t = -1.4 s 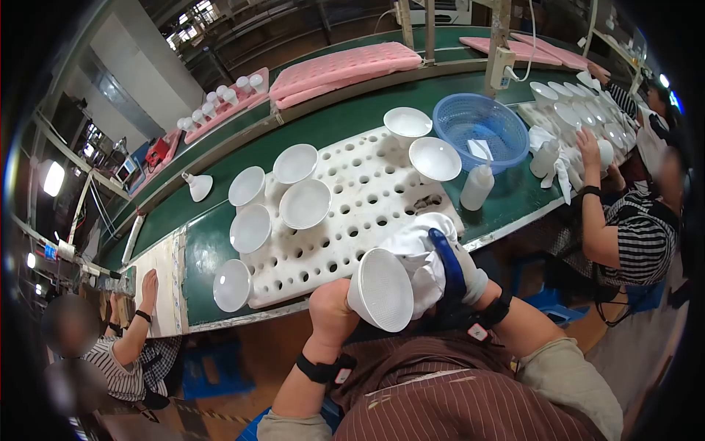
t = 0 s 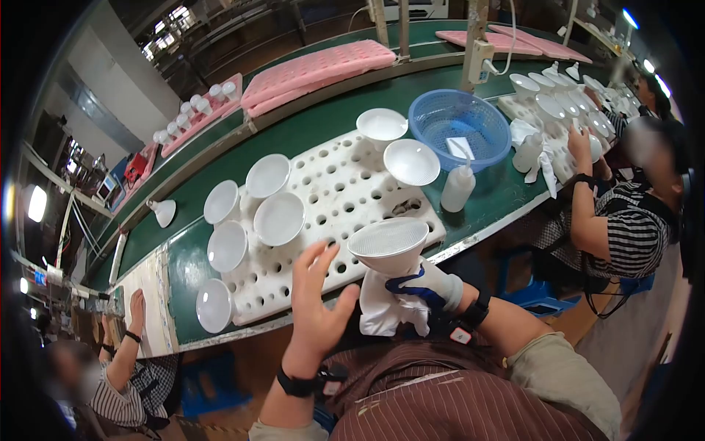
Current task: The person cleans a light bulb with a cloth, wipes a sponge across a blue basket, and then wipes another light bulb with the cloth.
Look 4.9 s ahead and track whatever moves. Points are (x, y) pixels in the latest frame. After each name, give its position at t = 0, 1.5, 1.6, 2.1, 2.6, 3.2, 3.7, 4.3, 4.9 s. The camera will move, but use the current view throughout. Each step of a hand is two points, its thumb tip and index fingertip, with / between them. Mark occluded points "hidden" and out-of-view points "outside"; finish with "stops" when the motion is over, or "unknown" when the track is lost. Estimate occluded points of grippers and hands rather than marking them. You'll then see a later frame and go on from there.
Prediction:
white cone-shaped light bulb: (389, 247) (379, 297) (380, 297) (395, 296) (396, 299) (391, 298) (381, 273) (318, 259) (309, 281)
white cloth: (388, 306) (413, 335) (415, 335) (430, 342) (431, 343) (429, 341) (416, 330) (409, 276) (399, 262)
left hand: (350, 286)/(335, 250) (362, 323)/(370, 267) (366, 326)/(371, 271) (361, 329)/(381, 278) (370, 329)/(386, 278) (368, 327)/(382, 277) (376, 315)/(375, 271) (338, 286)/(337, 280) (342, 315)/(332, 312)
right hand: (391, 290)/(379, 270) (399, 329)/(387, 311) (402, 331)/(388, 314) (417, 332)/(391, 313) (417, 334)/(392, 316) (413, 334)/(394, 320) (399, 319)/(380, 301) (406, 279)/(400, 253) (404, 275)/(392, 252)

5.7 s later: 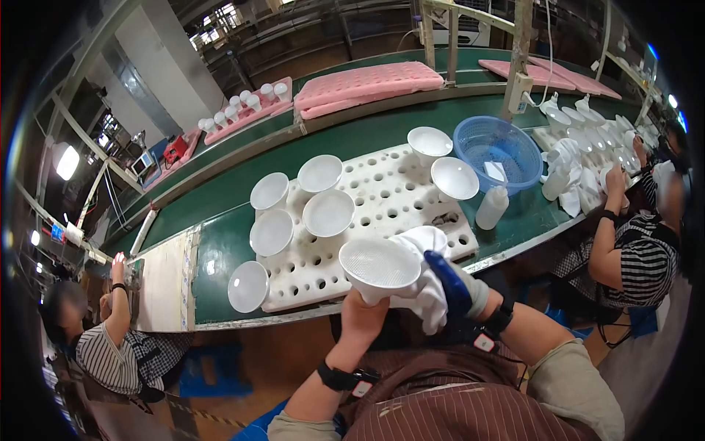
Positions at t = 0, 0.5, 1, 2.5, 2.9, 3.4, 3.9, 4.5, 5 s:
white cone-shaped light bulb: (378, 270) (402, 270) (397, 300) (394, 304) (397, 298) (406, 285) (406, 285) (409, 286) (418, 280)
white cloth: (426, 273) (412, 318) (418, 335) (424, 305) (429, 299) (437, 293) (435, 298) (438, 304) (438, 320)
left hand: (388, 294)/(386, 281) (359, 308)/(354, 289) (384, 317)/(391, 282) (381, 314)/(384, 261) (391, 322)/(388, 257) (393, 318)/(391, 259) (400, 305)/(397, 260) (401, 304)/(397, 262) (397, 308)/(402, 265)
right hand: (427, 257)/(401, 262) (410, 304)/(401, 273) (415, 330)/(402, 301) (412, 326)/(404, 306) (413, 323)/(407, 303) (422, 312)/(416, 287) (425, 316)/(413, 289) (425, 315)/(416, 293) (429, 313)/(421, 286)

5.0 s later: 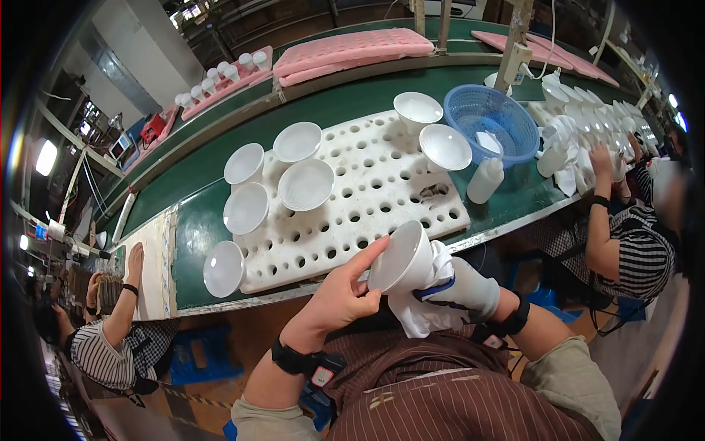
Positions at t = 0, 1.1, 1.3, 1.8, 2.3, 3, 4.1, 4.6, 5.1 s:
white cone-shaped light bulb: (405, 260) (374, 230) (392, 252) (347, 263) (396, 279) (371, 297) (397, 227) (384, 217) (388, 204)
white cloth: (427, 303) (428, 285) (410, 251) (424, 239) (435, 268) (374, 266) (420, 243) (411, 229) (407, 240)
left hand: (382, 293)/(388, 243) (393, 258)/(395, 249) (405, 280)/(402, 267) (370, 296)/(361, 302) (393, 299)/(398, 282) (385, 308)/(388, 293) (405, 242)/(390, 202) (259, 230)/(286, 201) (285, 231)/(279, 206)
right hand: (418, 296)/(409, 266) (427, 283)/(419, 262) (427, 262)/(409, 246) (432, 253)/(425, 220) (397, 233)/(394, 239) (382, 301)/(367, 254) (404, 259)/(397, 235) (391, 246)/(389, 218) (391, 234)/(396, 205)

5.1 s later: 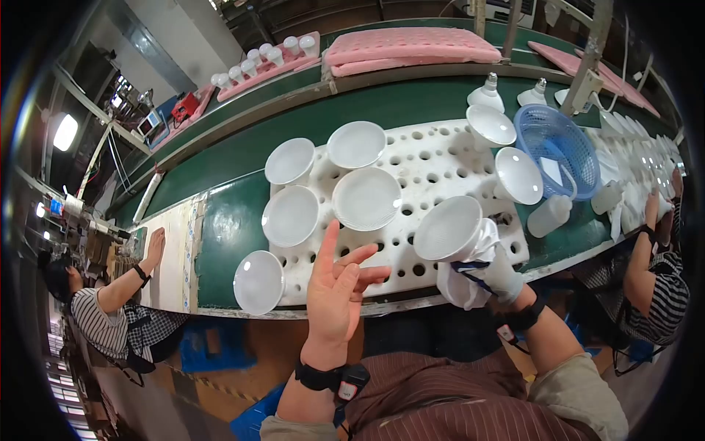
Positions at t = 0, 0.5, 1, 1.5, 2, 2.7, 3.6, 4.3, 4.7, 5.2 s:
white cone-shaped light bulb: (453, 230) (438, 259) (436, 271) (429, 267) (447, 280) (457, 286) (464, 307) (467, 298) (468, 305) (465, 295)
white cloth: (468, 273) (470, 262) (459, 266) (457, 266) (477, 268) (492, 275) (489, 291) (495, 283) stops
left hand: (344, 259)/(335, 222) (431, 298)/(418, 251) (447, 282)/(435, 241) (437, 258)/(415, 229) (450, 295)/(430, 238) (460, 314)/(431, 246) (460, 347)/(457, 267) (472, 321)/(450, 252) (472, 309)/(456, 249) (462, 336)/(456, 251)
right hand: (453, 265)/(460, 232) (452, 286)/(449, 252) (451, 284)/(448, 256) (445, 292)/(436, 265) (455, 289)/(448, 260) (462, 298)/(462, 263) (469, 309)/(463, 284) (480, 301)/(483, 268) (480, 310)/(483, 275) (479, 301)/(480, 272)

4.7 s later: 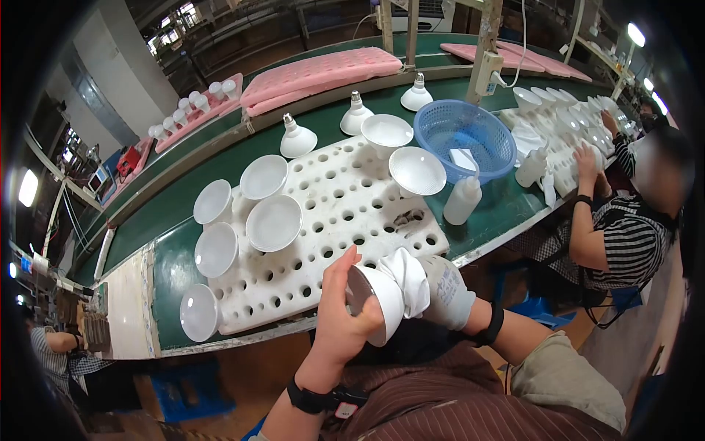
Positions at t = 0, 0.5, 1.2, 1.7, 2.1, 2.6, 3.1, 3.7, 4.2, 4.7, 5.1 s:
white cone-shaped light bulb: (378, 301) (372, 292) (366, 296) (361, 299) (366, 292) (348, 290) (359, 260) (356, 300) (354, 336) (351, 335) (354, 311)
white cloth: (408, 281) (406, 275) (345, 299) (402, 283) (406, 288) (399, 294) (350, 333) (343, 351) (397, 273) (386, 290) (386, 278)
left hand: (375, 302)/(351, 251) (376, 330)/(351, 253) (386, 341)/(374, 288) (370, 338)/(334, 256) (359, 297)/(345, 255) (371, 321)/(361, 287) (370, 310)/(371, 298) (354, 318)/(351, 308) (331, 318)/(329, 326) (330, 316)/(329, 319) (326, 308)/(323, 301)
right hand: (399, 305)/(390, 271) (392, 296)/(386, 269) (353, 318)/(334, 284) (390, 323)/(368, 282) (392, 332)/(376, 300) (367, 331)/(353, 302) (365, 346)/(330, 310) (361, 340)/(328, 311) (403, 262)/(391, 266) (370, 294)/(355, 285) (399, 271)/(371, 277)

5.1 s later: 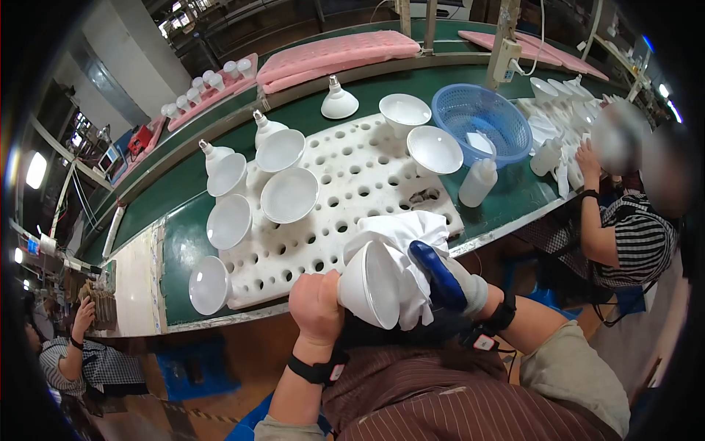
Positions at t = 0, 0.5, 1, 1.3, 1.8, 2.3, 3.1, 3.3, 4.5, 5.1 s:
white cone-shaped light bulb: (368, 286) (352, 275) (361, 238) (368, 231) (371, 232) (380, 240) (372, 259) (352, 241) (340, 239) (339, 235)
white cloth: (402, 254) (372, 182) (345, 188) stops
white rectangular sponge: (480, 143) (480, 143) (480, 143) (475, 136) (512, 117) (449, 187) (398, 225) (410, 230) (410, 222) hidden
left hand: (340, 282)/(338, 274) (334, 276)/(332, 278) (350, 246)/(345, 244) (356, 244)/(352, 241) (360, 243)/(353, 241) (365, 250)/(364, 242) (364, 266)/(361, 260) (359, 262)/(356, 253) (362, 264)/(360, 253) (342, 262)/(329, 245)
right hand: (416, 245)/(388, 251) (384, 204)/(378, 194) (497, 119)/(498, 108) (469, 143)/(482, 131) (519, 112)/(500, 108) (470, 219)/(446, 169) (408, 250)/(393, 212) (418, 257)/(400, 213) (421, 241)/(400, 214) (507, 124)/(496, 89)

